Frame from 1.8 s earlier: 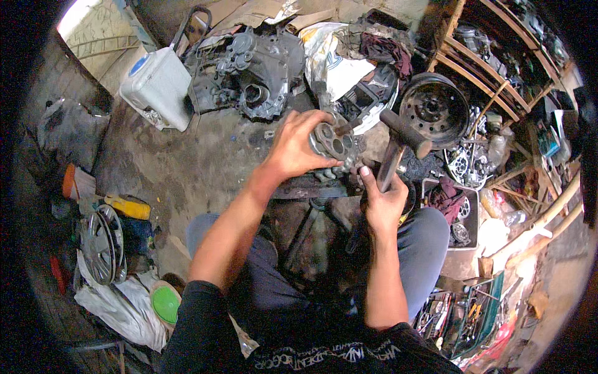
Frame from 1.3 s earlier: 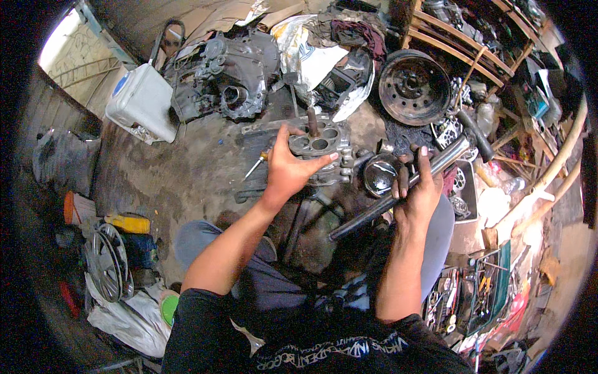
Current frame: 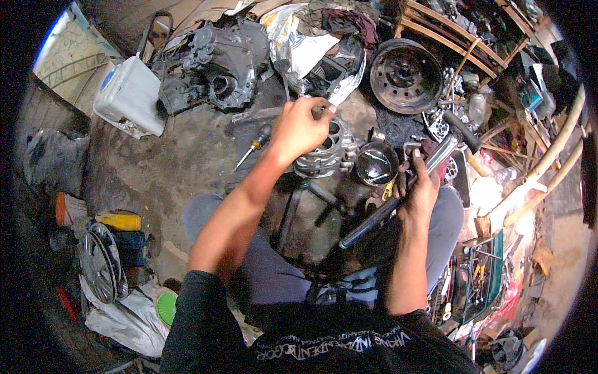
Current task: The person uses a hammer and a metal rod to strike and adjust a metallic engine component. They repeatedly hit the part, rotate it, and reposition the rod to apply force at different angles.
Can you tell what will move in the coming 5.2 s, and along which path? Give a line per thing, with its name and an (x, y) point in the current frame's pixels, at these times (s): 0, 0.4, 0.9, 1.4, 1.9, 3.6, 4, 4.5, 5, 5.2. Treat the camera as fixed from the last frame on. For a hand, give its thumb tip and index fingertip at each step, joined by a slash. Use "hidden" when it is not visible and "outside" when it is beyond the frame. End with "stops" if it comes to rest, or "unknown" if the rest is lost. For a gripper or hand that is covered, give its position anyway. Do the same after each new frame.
grey metal compressor housing with shaft: (323, 150) (315, 145) (312, 140) (309, 137) (309, 137) (245, 112) (244, 112) (255, 87) (233, 86) (252, 89)
hammer with metal pipe handle: (430, 165) (423, 165) (421, 164) (419, 163) (419, 163) (313, 172) (309, 169) (345, 169) (345, 166) (343, 161)
left hand: (332, 109)/(325, 107) (320, 104)/(322, 105) (314, 101)/(319, 106) (306, 97)/(312, 102) (306, 97)/(311, 102) (212, 92)/(221, 78) (212, 96)/(221, 80) (208, 84)/(219, 69) (192, 89)/(209, 70) (203, 84)/(217, 67)
right hand: (417, 151)/(412, 157) (414, 151)/(408, 159) (409, 151)/(405, 157) (407, 152)/(401, 155) (406, 152)/(400, 159) (309, 194)/(314, 180) (306, 188)/(311, 179) (338, 186)/(345, 173) (340, 183)/(342, 166) (337, 181)/(340, 168)

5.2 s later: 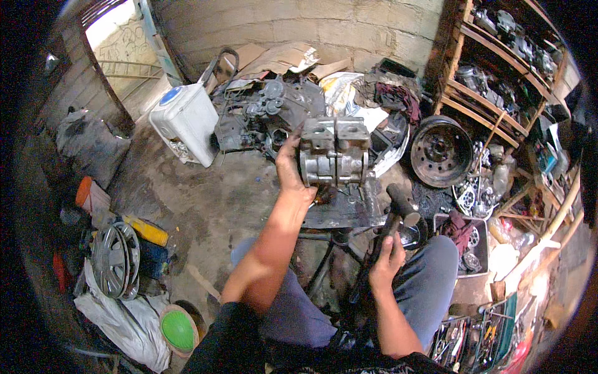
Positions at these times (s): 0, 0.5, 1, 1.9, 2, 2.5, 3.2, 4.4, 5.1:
grey metal compressor housing with shaft: (334, 152) (351, 163) (351, 166) (339, 164) (336, 161) (326, 172) (351, 168) (355, 177) (346, 174)
hammer with metal pipe handle: (392, 223) (397, 223) (399, 225) (397, 227) (399, 227) (399, 227) (396, 229) (388, 235) (398, 231)
left hand: (294, 137)/(307, 126) (314, 150)/(325, 131) (315, 150)/(327, 131) (308, 152)/(327, 139) (305, 150)/(327, 139) (305, 152)/(329, 137) (308, 146)/(322, 132) (325, 163)/(334, 150) (317, 160)/(325, 145)

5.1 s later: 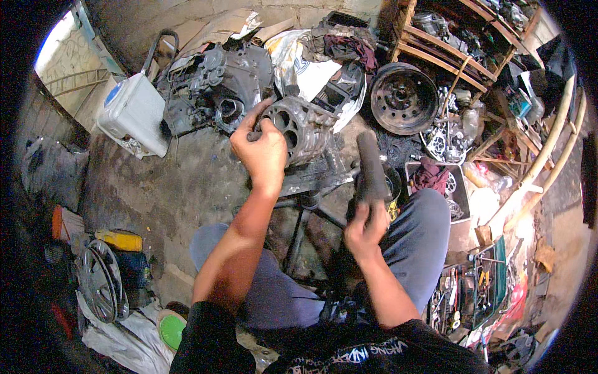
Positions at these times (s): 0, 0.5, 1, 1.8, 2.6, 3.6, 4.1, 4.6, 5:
grey metal compressor housing with shaft: (299, 131) (289, 126) (291, 126) (293, 126) (305, 130) (294, 130) (303, 132) (316, 135) (315, 136)
hammer with metal pipe handle: (369, 187) (376, 209) (377, 233) (357, 187) (351, 171) (384, 171) (355, 194) (358, 188) (356, 189)
left hand: (263, 121)/(269, 103) (252, 119)/(258, 102) (250, 119)/(257, 99) (252, 121)/(256, 101) (266, 123)/(272, 103) (260, 129)/(266, 109) (266, 126)/(271, 105) (280, 122)/(288, 105) (290, 120)/(294, 106)
right hand: (358, 198)/(365, 190) (355, 209)/(360, 195) (344, 211)/(356, 199) (350, 190)/(357, 184) (351, 189)/(353, 189) (379, 185)/(381, 180) (355, 201)/(371, 169) (356, 202)/(359, 178) (354, 201)/(355, 178)

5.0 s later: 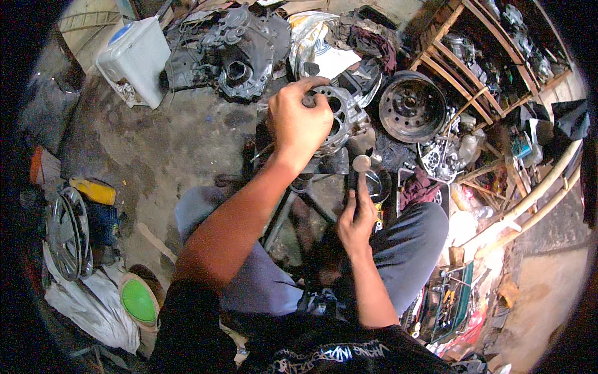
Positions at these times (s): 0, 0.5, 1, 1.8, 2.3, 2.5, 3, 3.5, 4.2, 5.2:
grey metal compressor housing with shaft: (335, 119) (333, 119) (324, 112) (316, 113) (323, 113) (327, 113) (320, 111) (314, 109) (318, 106) (311, 105)
hammer with metal pipe handle: (360, 182) (366, 189) (360, 192) (350, 183) (347, 184) (376, 212) (339, 184) (344, 179) (375, 209) (354, 185)
left hand: (314, 96)/(322, 83) (318, 91)/(327, 83) (304, 80)/(313, 70) (298, 81)/(307, 72) (302, 80)/(311, 70) (302, 80)/(311, 71) (296, 79)/(307, 69) (296, 78)/(305, 67) (293, 75)/(303, 65) (286, 79)/(295, 68)
right hand: (354, 194)/(361, 171) (357, 203)/(363, 184) (347, 206)/(354, 186) (347, 197)/(354, 172) (344, 199)/(348, 178) (349, 209)/(358, 194) (336, 199)/(341, 178) (345, 196)/(351, 174) (350, 209)/(361, 192) (340, 196)/(348, 174)

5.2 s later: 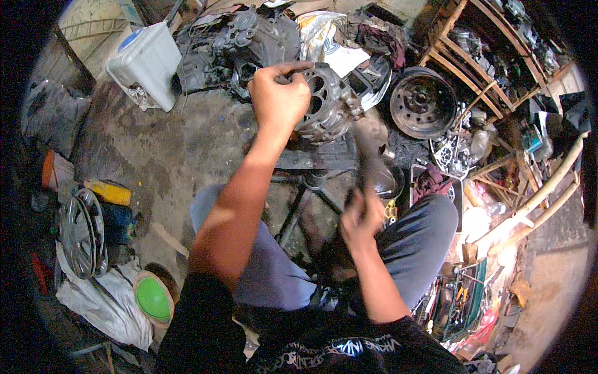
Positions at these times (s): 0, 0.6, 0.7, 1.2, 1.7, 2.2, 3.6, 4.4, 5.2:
grey metal compressor housing with shaft: (321, 103) (311, 96) (306, 94) (306, 95) (327, 99) (354, 122) (334, 124) (322, 105) (336, 112)
hammer with metal pipe handle: (366, 180) (373, 169) (390, 175) (407, 156) (430, 129) (401, 124) (409, 167) (399, 168) (360, 193)
left hand: (295, 78)/(304, 68) (278, 67)/(289, 54) (276, 67)/(286, 55) (266, 74)/(277, 58) (298, 79)/(314, 74) (330, 106)/(349, 105) (327, 83)/(330, 80) (308, 74)/(315, 65) (320, 83)/(328, 74)
right hand: (353, 191)/(359, 170) (365, 182)/(375, 162) (373, 194)/(383, 176) (398, 174)/(412, 153) (412, 127)/(416, 122) (373, 138)/(402, 105) (411, 147)/(406, 142) (396, 216)/(378, 225) (353, 229)/(350, 228)

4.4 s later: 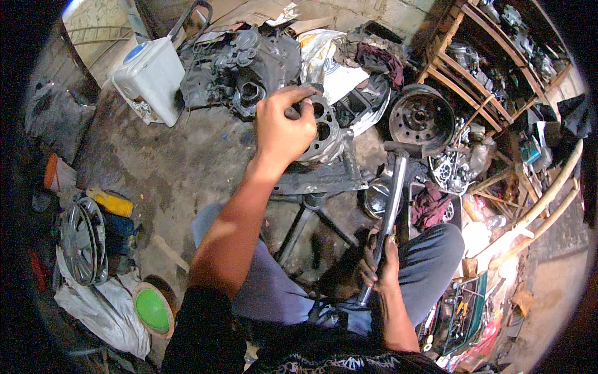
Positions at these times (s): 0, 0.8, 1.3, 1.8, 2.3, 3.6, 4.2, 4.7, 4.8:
grey metal compressor housing with shaft: (320, 131) (333, 137) (335, 138) (327, 131) (323, 126) (337, 134) (341, 136) (332, 134) (334, 134)
hammer with metal pipe handle: (396, 190) (358, 214) (362, 208) (412, 265) (431, 250) (364, 188) (390, 207) (371, 196) (364, 204)
left hand: (307, 100)/(314, 91) (318, 109)/(326, 99) (313, 109)/(322, 98) (301, 105)/(313, 91) (296, 102)/(305, 86) (308, 116)/(324, 97) (312, 119)/(330, 99) (301, 113)/(313, 95) (303, 114)/(315, 98)
right hand: (392, 237)/(375, 245) (350, 248)/(348, 247) (358, 244)/(354, 251) (358, 250)/(359, 244) (374, 241)/(368, 245) (355, 229)/(347, 242) (362, 241)/(361, 236) (359, 231)/(354, 231) (356, 233)/(353, 232)

